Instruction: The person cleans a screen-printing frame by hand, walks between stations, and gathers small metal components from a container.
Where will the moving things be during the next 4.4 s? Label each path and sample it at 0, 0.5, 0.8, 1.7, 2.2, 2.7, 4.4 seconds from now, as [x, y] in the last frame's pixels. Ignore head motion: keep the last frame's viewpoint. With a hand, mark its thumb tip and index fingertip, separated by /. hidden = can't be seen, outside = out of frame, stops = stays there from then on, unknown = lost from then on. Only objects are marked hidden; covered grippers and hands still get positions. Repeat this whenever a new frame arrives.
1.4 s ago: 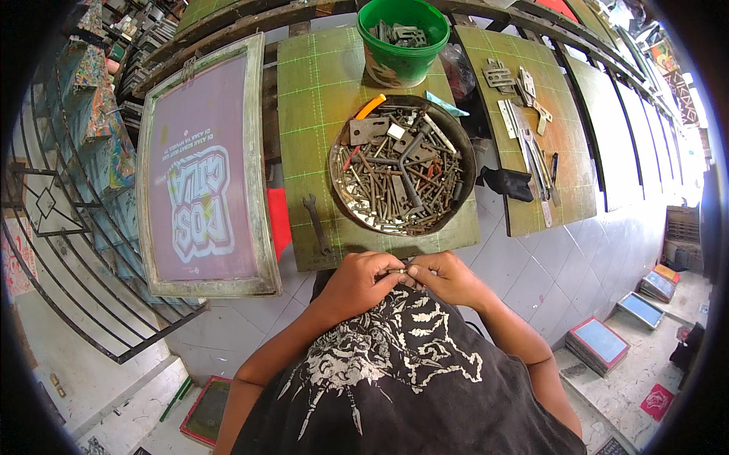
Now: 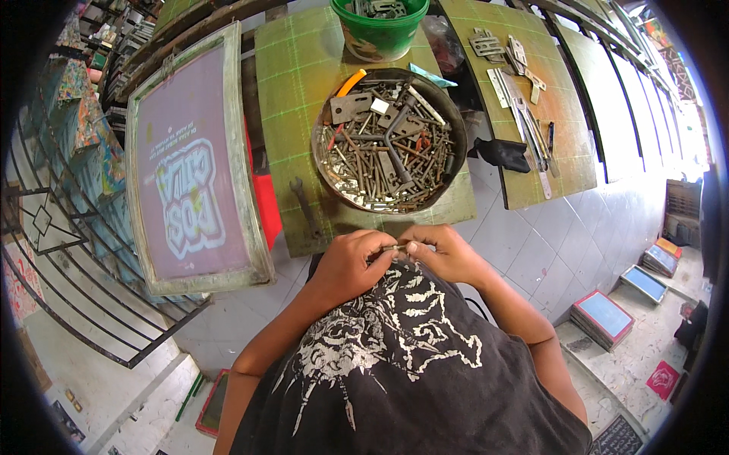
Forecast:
long metal bolt: [395, 247] [391, 256] [390, 252] [387, 232] [388, 231] [396, 227] [396, 237]
left hand: [393, 255]/[391, 245] [392, 261]/[394, 251] [390, 256]/[392, 245] [384, 240]/[386, 227] [385, 237]/[386, 226] [383, 238]/[384, 227] [381, 245]/[380, 235]
right hand: [405, 253]/[405, 250] [400, 257]/[397, 260] [398, 254]/[396, 254] [391, 235]/[390, 240] [393, 232]/[391, 237] [391, 233]/[391, 241] [391, 234]/[386, 244]

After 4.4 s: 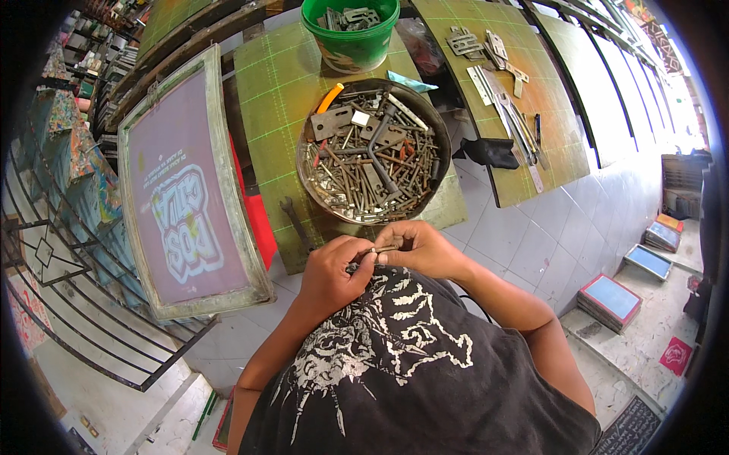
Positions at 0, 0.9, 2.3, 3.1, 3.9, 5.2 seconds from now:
long metal bolt: [386, 248] [375, 258] hidden hidden hidden hidden
long metal bolt: hidden hidden hidden hidden [377, 192] [371, 229]
left hand: [371, 257]/[370, 248] [368, 265]/[367, 257] [357, 251]/[349, 270] [333, 234]/[336, 242] [330, 204]/[340, 204] [359, 235]/[359, 261]
right hand: [381, 246]/[377, 256] [376, 268]/[375, 269] [368, 275]/[370, 270] [386, 207]/[382, 196] [394, 178]/[393, 178] [377, 228]/[379, 228]

